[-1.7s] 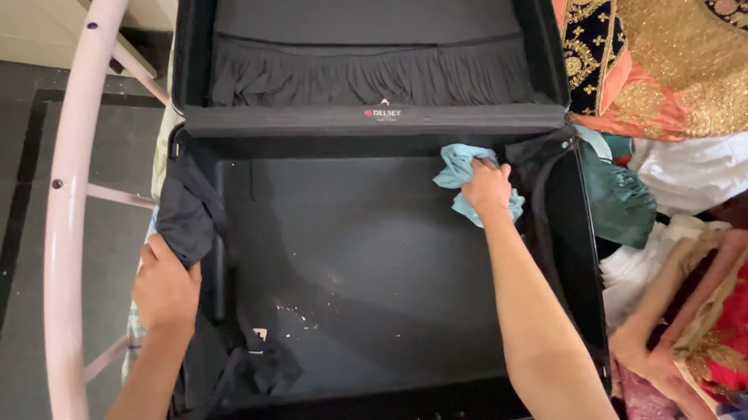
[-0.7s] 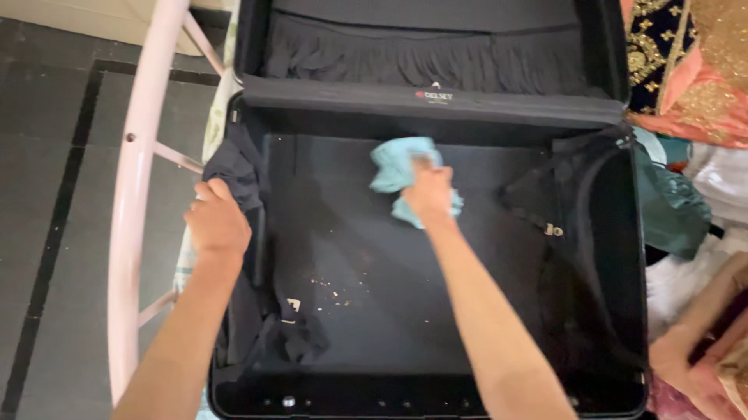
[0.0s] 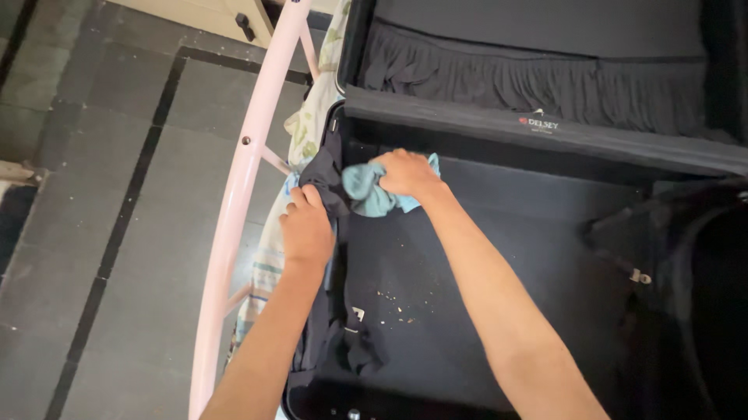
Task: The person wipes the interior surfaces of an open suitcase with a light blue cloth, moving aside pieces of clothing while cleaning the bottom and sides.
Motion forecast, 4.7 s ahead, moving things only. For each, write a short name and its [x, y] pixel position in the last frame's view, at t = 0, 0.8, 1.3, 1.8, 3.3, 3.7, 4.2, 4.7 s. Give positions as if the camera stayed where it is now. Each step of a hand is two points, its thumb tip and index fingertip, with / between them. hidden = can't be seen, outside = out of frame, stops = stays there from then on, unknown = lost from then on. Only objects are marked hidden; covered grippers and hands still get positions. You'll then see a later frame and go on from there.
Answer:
light blue cloth: [380, 187] [432, 219] [422, 275] [627, 289] [540, 224] [463, 279] [591, 289] [560, 289]
dark gray suitcase flap with straps and buckle: [330, 239] [328, 238] [317, 243] [324, 241] [313, 249] [318, 248] stops
dark gray suitcase flap with straps and metal clasp: [660, 268] [660, 268] [660, 268] [660, 268] [671, 292] [683, 305] [676, 296] [657, 282]
left hand: [316, 217]/[306, 196] [313, 218]/[302, 192] [313, 222]/[291, 196] [318, 218]/[291, 194] [302, 225]/[274, 192] [306, 223]/[279, 190] stops
right hand: [384, 178]/[367, 159] [465, 226]/[447, 206] [442, 286]/[429, 253] [623, 308]/[652, 284] [526, 248]/[531, 207] [490, 279]/[497, 254] [618, 290]/[658, 271] [541, 309]/[567, 271]

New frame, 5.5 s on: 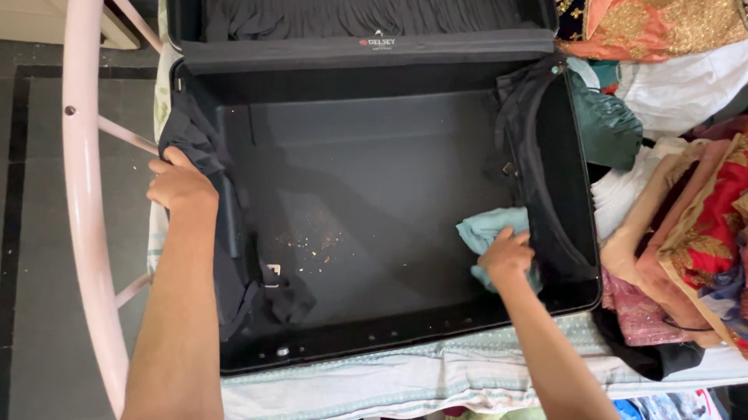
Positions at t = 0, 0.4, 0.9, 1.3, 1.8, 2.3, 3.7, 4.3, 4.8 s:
light blue cloth: [496, 241] [380, 268] [439, 191] [327, 234] [424, 303] [466, 263] [320, 242] [351, 181] [316, 202]
left hand: [196, 186]/[158, 156] [201, 185]/[162, 154] [199, 187]/[163, 158] [202, 188]/[166, 160] [202, 186]/[165, 159] [202, 185]/[165, 154] [191, 181]/[173, 149] [258, 291]/[281, 262] [138, 254]/[145, 237]
right hand: [481, 258]/[511, 231] [366, 284]/[394, 256] [433, 206]/[457, 174] [358, 244]/[334, 212] [411, 286]/[403, 284] [459, 246]/[448, 245] [335, 238]/[319, 232] [366, 186]/[363, 162] [333, 221]/[309, 184]

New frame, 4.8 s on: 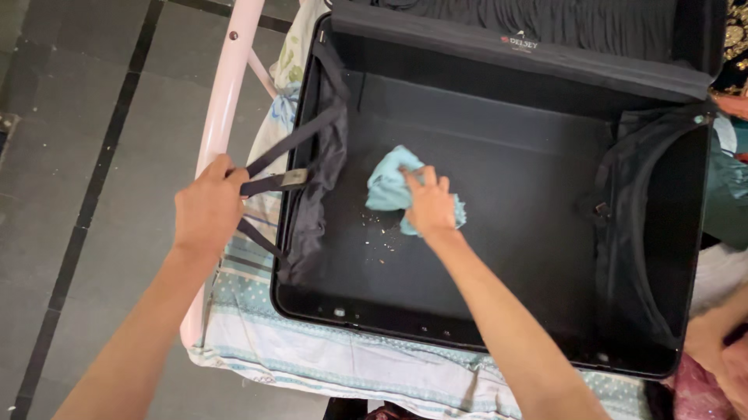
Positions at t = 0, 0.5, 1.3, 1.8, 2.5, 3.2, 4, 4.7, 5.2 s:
light blue cloth: [403, 189] [382, 202] [431, 166] [431, 165] [428, 157] [360, 89] [356, 88] [362, 129] [474, 110]
dark gray suitcase flap with straps and buckle: [316, 166] [315, 153] [300, 151] [298, 151] [295, 131] [304, 110] [303, 104] [303, 110] [301, 111]
left hand: [241, 193]/[251, 178] [308, 198]/[297, 148] [285, 220]/[298, 198] [298, 147]/[263, 137] [272, 129]/[263, 116] [310, 107]/[288, 97] [310, 107]/[289, 100] [309, 110]/[288, 106] [307, 116]/[286, 109]
right hand: [414, 212]/[402, 169] [402, 210]/[390, 180] [429, 206]/[428, 151] [430, 203]/[427, 150] [433, 166]/[430, 137] [371, 98]/[348, 63] [371, 97]/[344, 65] [367, 139]/[341, 117] [476, 124]/[481, 86]

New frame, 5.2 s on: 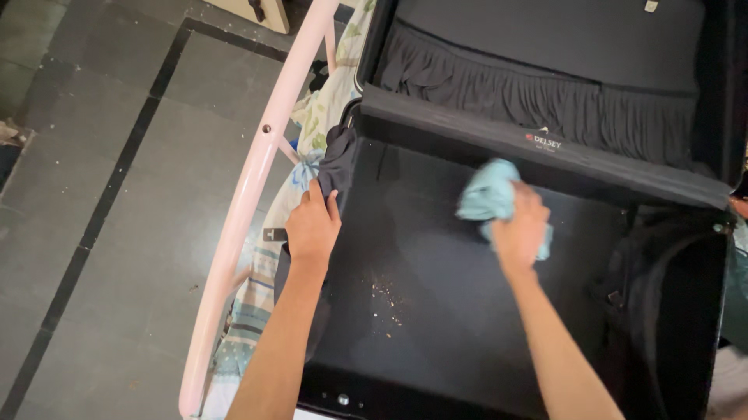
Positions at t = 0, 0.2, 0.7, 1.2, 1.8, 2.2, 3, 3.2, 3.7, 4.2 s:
light blue cloth: [497, 202] [476, 205] [477, 212] [486, 222] [538, 226] [579, 229] [415, 184] [402, 178] [382, 174] [380, 237]
right hand: [498, 214]/[505, 181] [472, 218]/[479, 181] [489, 219]/[493, 202] [472, 246]/[490, 206] [543, 238]/[560, 219] [568, 237]/[593, 214] [421, 211]/[396, 185] [410, 192]/[389, 164] [384, 180]/[372, 151] [394, 222]/[365, 206]

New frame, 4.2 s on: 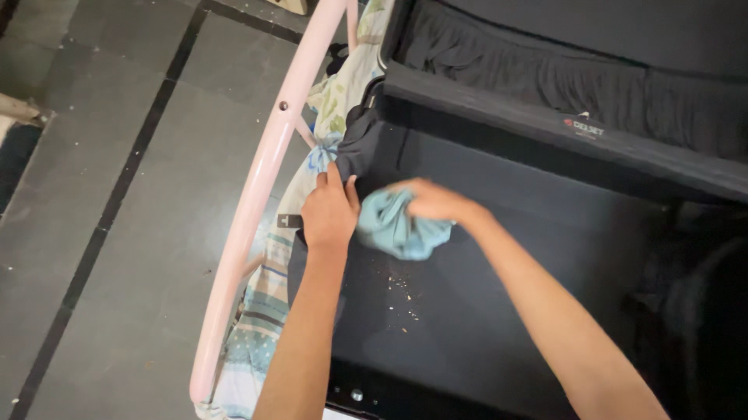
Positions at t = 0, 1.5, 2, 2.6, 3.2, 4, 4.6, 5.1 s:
light blue cloth: [401, 225] [410, 305] [399, 301] [538, 226] [395, 280] [550, 224] [403, 296] [498, 237]
right hand: [416, 209]/[386, 193] [425, 302]/[401, 275] [416, 323]/[375, 292] [535, 229]/[554, 200] [417, 306]/[391, 262] [545, 246]/[567, 210] [421, 301]/[407, 266] [496, 271]/[504, 224]

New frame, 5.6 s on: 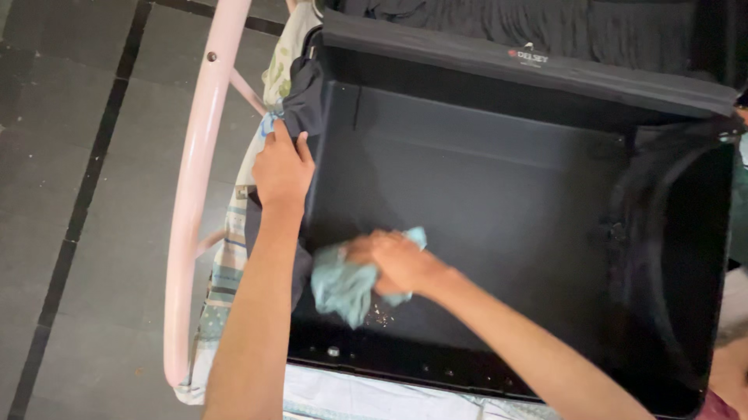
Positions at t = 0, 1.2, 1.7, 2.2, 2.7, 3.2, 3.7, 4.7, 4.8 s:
light blue cloth: [355, 278] [343, 245] [393, 192] [401, 240] [367, 287] [458, 282] [382, 264] [402, 322] [396, 311]
right hand: [376, 277]/[346, 260] [359, 276]/[331, 243] [411, 214]/[394, 179] [413, 250]/[402, 231] [392, 313]/[359, 272] [481, 304]/[441, 277] [390, 257]/[367, 237] [386, 314]/[389, 301] [390, 307]/[390, 288]

